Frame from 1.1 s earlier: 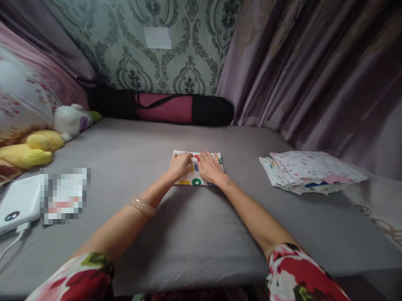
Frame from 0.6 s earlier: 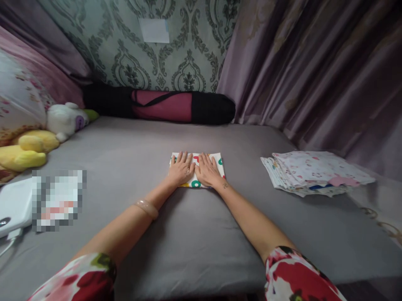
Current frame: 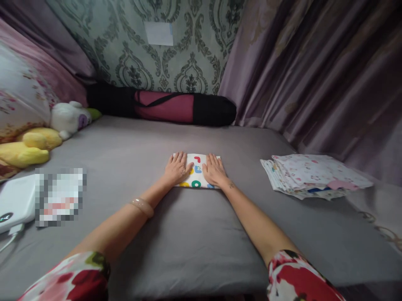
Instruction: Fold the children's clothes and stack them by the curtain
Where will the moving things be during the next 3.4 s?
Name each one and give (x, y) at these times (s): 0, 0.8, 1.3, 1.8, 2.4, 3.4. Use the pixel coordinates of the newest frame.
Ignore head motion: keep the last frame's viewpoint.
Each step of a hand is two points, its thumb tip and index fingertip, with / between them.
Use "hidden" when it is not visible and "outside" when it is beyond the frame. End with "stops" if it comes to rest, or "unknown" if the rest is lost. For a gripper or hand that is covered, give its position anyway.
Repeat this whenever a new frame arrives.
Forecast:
left hand: (192, 163)/(185, 153) (186, 169)/(182, 157) (185, 169)/(182, 158) (179, 165)/(179, 156) (175, 160)/(174, 153) (192, 164)/(190, 156)
right hand: (204, 164)/(208, 155) (200, 164)/(204, 154) (191, 167)/(195, 157) (182, 166)/(186, 156) (170, 172)/(174, 157) (199, 165)/(200, 156)

